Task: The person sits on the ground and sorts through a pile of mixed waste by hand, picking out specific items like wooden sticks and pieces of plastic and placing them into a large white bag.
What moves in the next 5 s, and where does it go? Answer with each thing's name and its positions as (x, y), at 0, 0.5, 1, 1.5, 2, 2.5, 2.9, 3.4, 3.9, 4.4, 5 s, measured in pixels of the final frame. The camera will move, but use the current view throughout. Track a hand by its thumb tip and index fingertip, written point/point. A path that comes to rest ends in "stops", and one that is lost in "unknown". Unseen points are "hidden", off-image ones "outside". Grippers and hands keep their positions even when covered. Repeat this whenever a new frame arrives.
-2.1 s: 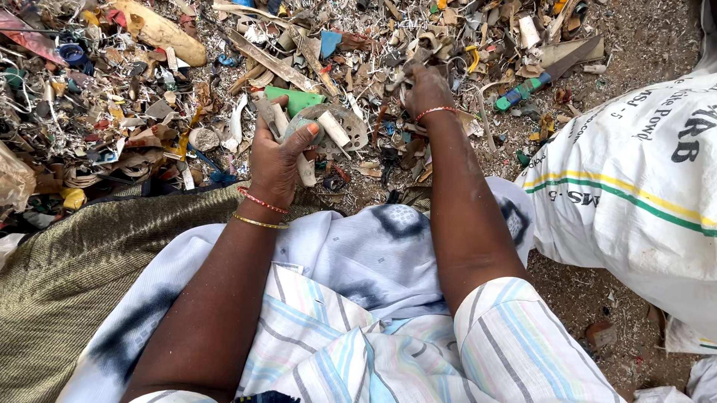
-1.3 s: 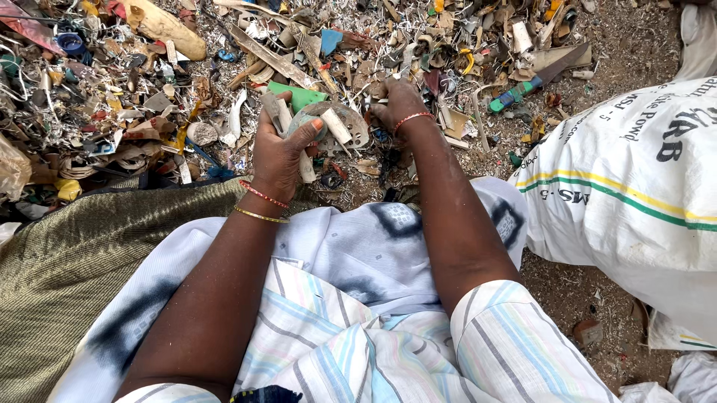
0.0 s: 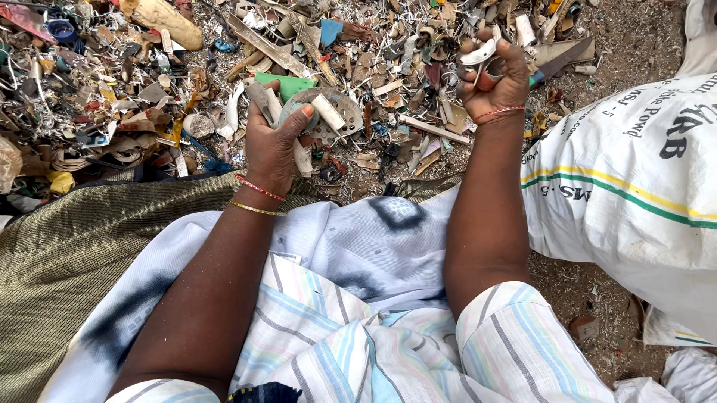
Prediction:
bunch of green, grey and white plastic pieces: (300, 107) (301, 109) (315, 111) outside outside stops
handful of small white and brown plastic scraps: (484, 63) (418, 91) (423, 94) outside hidden hidden hidden hidden hidden hidden hidden
large white sack with green and yellow stripes: (633, 190) (633, 190) (633, 190) (633, 190) (714, 195) (646, 187) stops
long flat pale stick: (267, 47) (267, 47) (267, 47) (267, 47) (267, 47) (267, 47) (267, 47) (217, 22) (323, 27) (415, 60) (433, 49)
left hand: (308, 111)/(280, 83) (308, 112)/(280, 85) (324, 117)/(303, 88) (644, 39)/outside outside (281, 115)/(244, 74) (244, 95)/(211, 65) (233, 83)/(202, 59) (248, 92)/(225, 69) (280, 106)/(261, 84) (286, 110)/(270, 87)
right hand: (497, 45)/(482, 39) (409, 101)/(419, 86) (415, 94)/(416, 90) outside outside (554, 184)/(566, 170) (342, 133)/(340, 107) (229, 68)/outside (337, 89)/(338, 58) (393, 83)/(407, 57) (364, 85)/(351, 78)

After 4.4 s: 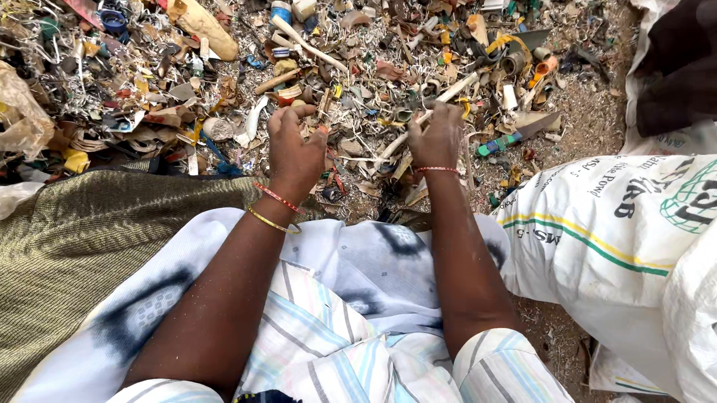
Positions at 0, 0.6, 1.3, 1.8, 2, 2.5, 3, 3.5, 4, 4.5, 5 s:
long flat pale stick: (431, 112) (447, 106) (415, 155) (421, 162) (418, 162) (431, 197) (427, 195) (425, 192) (432, 203) (431, 204) (417, 163)
left hand: (323, 131)/(310, 111) (324, 135)/(314, 115) (309, 188)/(299, 173) (316, 243)/(310, 215) (311, 237)/(312, 212) (301, 200)/(292, 189) (278, 152)/(266, 143) (266, 145)/(257, 124) (297, 227)/(275, 208) (321, 245)/(278, 208) (314, 226)/(275, 187)
right hand: (411, 127)/(425, 109) (387, 125)/(376, 118) (433, 156)/(437, 146) (426, 173)/(429, 161) (425, 181)/(428, 168) (444, 207)/(445, 196) (443, 207)/(443, 199) (442, 203)/(440, 196) (450, 215)/(447, 209) (453, 217)/(449, 209) (434, 187)/(434, 182)

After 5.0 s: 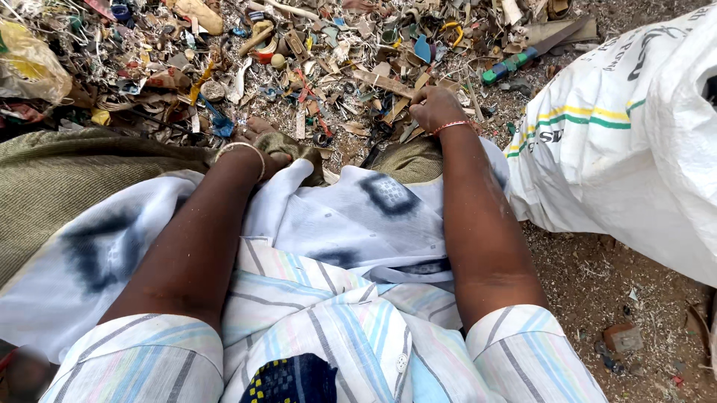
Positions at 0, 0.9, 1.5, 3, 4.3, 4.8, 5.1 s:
long flat pale stick: (390, 85) (394, 41) outside (293, 23) (280, 26) (278, 18) (278, 13)
short dirty brown stick: hidden hidden hidden (356, 54) (297, 86) (296, 84) (294, 75)
grey-brown stone-like chunk: hidden (373, 51) (373, 51) hidden (404, 51) (394, 65) (394, 65)
left hand: (292, 159)/(255, 129) (341, 181)/(327, 185) (334, 143)/(323, 130) (315, 87)/(310, 85) (304, 76)/(306, 87) stops
right hand: (414, 110)/(416, 106) (394, 51)/(402, 40) (478, 0)/outside (359, 64)/(359, 64) (404, 56)/(418, 29) (396, 77)/(406, 47) (395, 85)/(405, 60)

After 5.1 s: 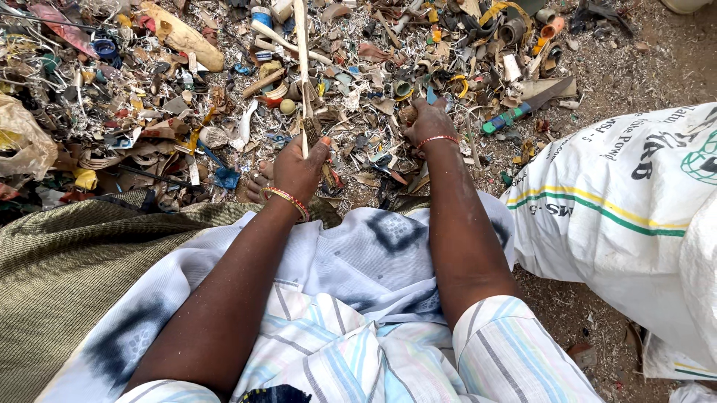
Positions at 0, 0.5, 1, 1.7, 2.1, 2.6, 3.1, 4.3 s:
long flat pale stick: (303, 69) (301, 70) (310, 132) (287, 94) (301, 88) (304, 96) (299, 86) (303, 94)
short dirty brown stick: (316, 134) (312, 134) (332, 166) (308, 147) (311, 139) (317, 155) (309, 148) hidden
grey-brown stone-like chunk: (408, 114) (492, 135) (564, 315) hidden hidden hidden hidden hidden
left hand: (328, 139)/(326, 148) (323, 134)/(323, 139) (334, 142)/(330, 145) (315, 137)/(315, 143) (323, 136)/(320, 144) (324, 138)/(322, 147) (318, 130)/(318, 144) (319, 135)/(327, 129)
right hand: (407, 134)/(418, 109) (493, 137)/(501, 121) (569, 314)/(569, 297) (413, 138)/(415, 122) (404, 130)/(393, 112) (426, 120)/(433, 107) (378, 143)/(364, 127) (365, 135)/(355, 124)

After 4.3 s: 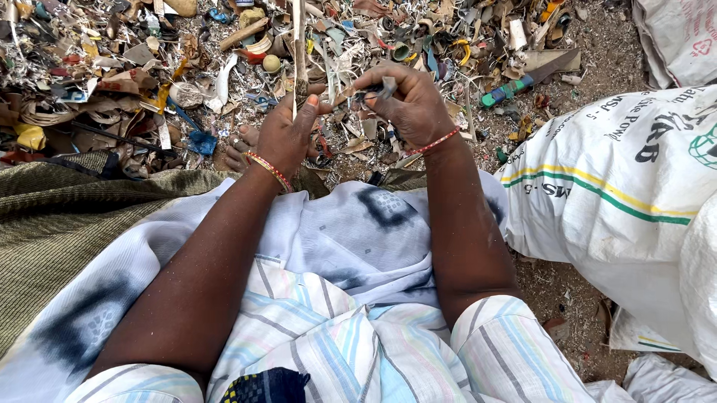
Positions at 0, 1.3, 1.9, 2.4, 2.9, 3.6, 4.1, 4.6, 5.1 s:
long flat pale stick: (298, 50) (283, 54) (287, 51) (297, 52) (296, 53) (323, 59) (296, 53) (292, 26) (256, 22)
tangled black scrap with wires: hidden hidden (431, 79) (430, 71) (348, 103) (339, 111) (335, 112) (356, 107) (353, 103)
left hand: (315, 100)/(322, 94) (309, 116)/(309, 101) (313, 119)/(309, 106) (320, 118)/(321, 102) (319, 116)/(318, 95) (320, 131)/(324, 95) (311, 124)/(300, 74) (316, 101)/(314, 88) (302, 95)/(293, 90)
right hand: (368, 103)/(357, 90) (402, 110)/(415, 83) (416, 91)/(418, 76) (410, 84)/(406, 68) (332, 119)/(329, 98) (327, 120)/(333, 110) (335, 118)/(335, 111) (364, 107)/(359, 88) (353, 91)/(351, 81)

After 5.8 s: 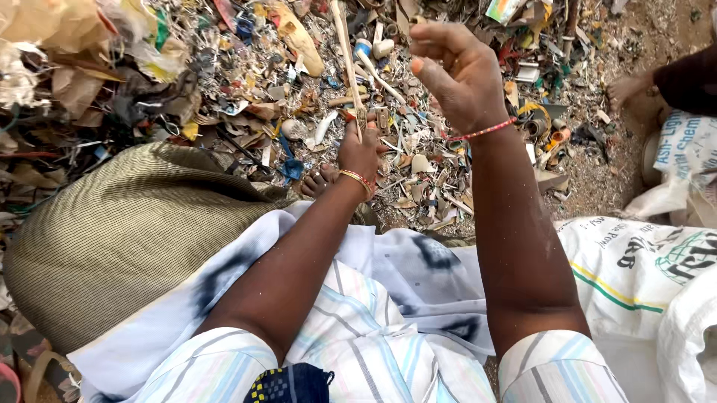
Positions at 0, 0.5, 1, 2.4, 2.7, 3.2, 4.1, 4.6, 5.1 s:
long flat pale stick: (348, 65) (376, 95) (388, 104) (360, 113) (355, 110) (358, 109) (348, 104) (353, 104) (355, 106)
beige plastic shard: (420, 163) (423, 168) (424, 174) (373, 167) (369, 171) (369, 168) (367, 169) hidden hidden
thin blue-grey plastic strip: hidden hidden hidden hidden hidden hidden (395, 159) (442, 162) (442, 162)
left hand: (373, 127)/(374, 121) (388, 144)/(384, 143) (390, 157)/(389, 148) (378, 147)/(377, 145) (375, 152)/(373, 146) (374, 153)/(372, 147) (380, 134)/(367, 135) (383, 137)/(371, 137) (384, 142)/(371, 140)
right hand: (419, 68)/(420, 39) (433, 176)/(429, 157) (436, 163)/(441, 162) (413, 173)/(409, 156) (437, 161)/(432, 154) (425, 160)/(419, 152) (402, 176)/(398, 176) (392, 174)/(388, 164) (392, 170)/(392, 152)

